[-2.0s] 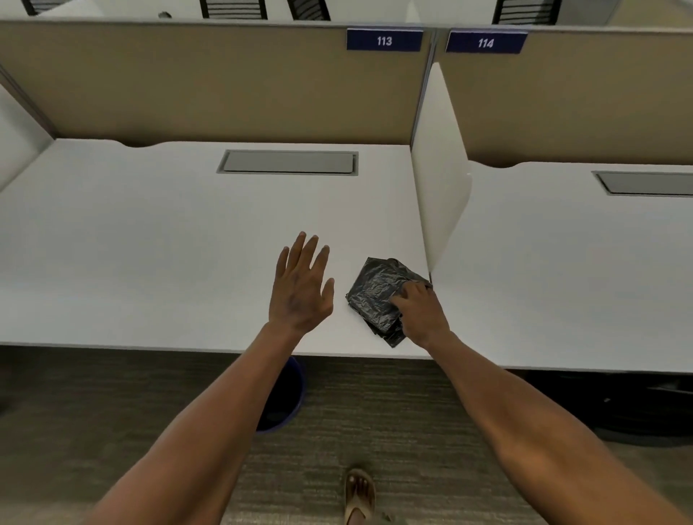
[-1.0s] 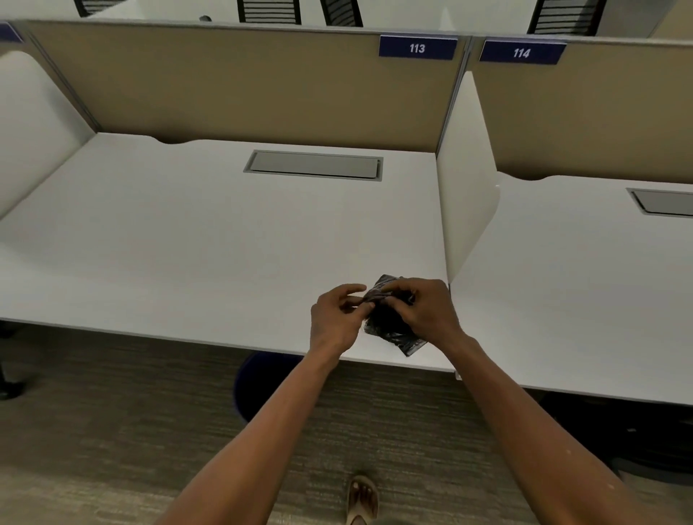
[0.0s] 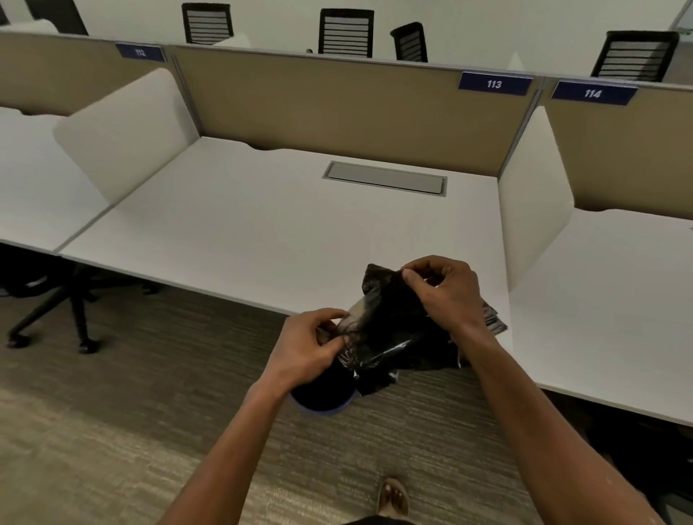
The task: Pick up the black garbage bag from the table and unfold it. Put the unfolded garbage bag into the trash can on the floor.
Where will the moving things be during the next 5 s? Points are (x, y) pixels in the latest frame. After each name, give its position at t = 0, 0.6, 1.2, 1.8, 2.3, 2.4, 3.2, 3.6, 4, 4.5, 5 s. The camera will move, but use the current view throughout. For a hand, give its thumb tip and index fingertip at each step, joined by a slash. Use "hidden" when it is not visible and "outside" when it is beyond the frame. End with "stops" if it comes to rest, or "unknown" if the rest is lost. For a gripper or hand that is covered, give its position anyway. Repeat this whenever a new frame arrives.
black garbage bag: (395, 328) (323, 425) (289, 470) (290, 235) (268, 471) (264, 474) (287, 422) (299, 386) (312, 366) stops
left hand: (348, 339)/(351, 315) (271, 407)/(275, 407) (243, 468)/(251, 469) (242, 389)/(232, 365) (193, 379)/(194, 401) (190, 375)/(190, 401) (221, 383)/(229, 379) (226, 357)/(231, 344) (269, 357)/(261, 337) (277, 370)/(276, 351) (281, 359)/(281, 344)
right hand: (405, 271)/(402, 272) (343, 386)/(338, 390) (325, 404)/(320, 401) (295, 398)/(293, 389) (330, 390)/(323, 394) (328, 375)/(326, 376) (333, 356)/(318, 346) (349, 361)/(342, 339) (346, 373)/(347, 352) (345, 371)/(343, 343) (354, 359)/(345, 348)

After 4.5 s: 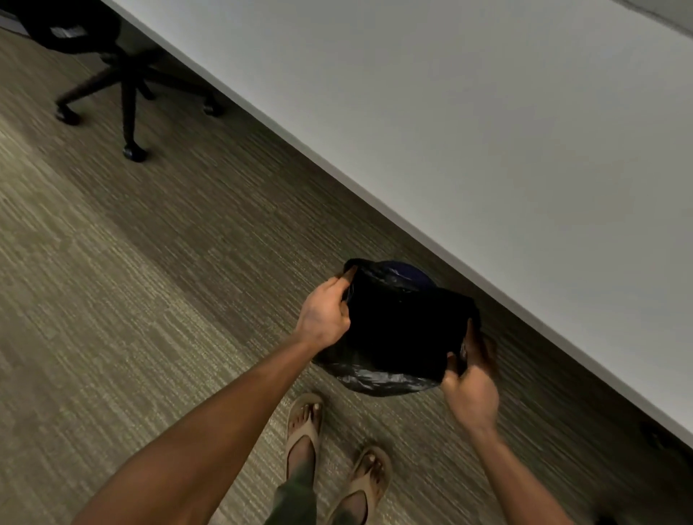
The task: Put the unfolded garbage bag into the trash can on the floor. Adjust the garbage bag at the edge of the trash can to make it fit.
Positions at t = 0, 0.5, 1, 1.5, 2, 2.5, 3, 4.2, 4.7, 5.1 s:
black garbage bag: (398, 330) (390, 313) (388, 303) (388, 301) (386, 306) (390, 303) (390, 312) (387, 315) (393, 323) (427, 388)
round blue trash can: (404, 274) (404, 274) (404, 274) (404, 274) (404, 274) (404, 274) (404, 274) (404, 274) (393, 325) (430, 390)
left hand: (341, 304)/(349, 273) (347, 280)/(354, 258) (348, 272)/(346, 258) (350, 275)/(352, 259) (342, 290)/(350, 293) (358, 321)/(354, 302) (352, 363)/(358, 336) (340, 325)/(333, 317) (345, 329)/(346, 326) (372, 392)/(369, 387)
right hand: (447, 356)/(468, 314) (450, 326)/(444, 304) (436, 301)/(439, 283) (439, 294)/(440, 276) (446, 303)/(441, 296) (432, 316)/(454, 316) (435, 359)/(432, 347) (437, 362)/(434, 357) (436, 357)/(436, 351) (472, 436)/(470, 430)

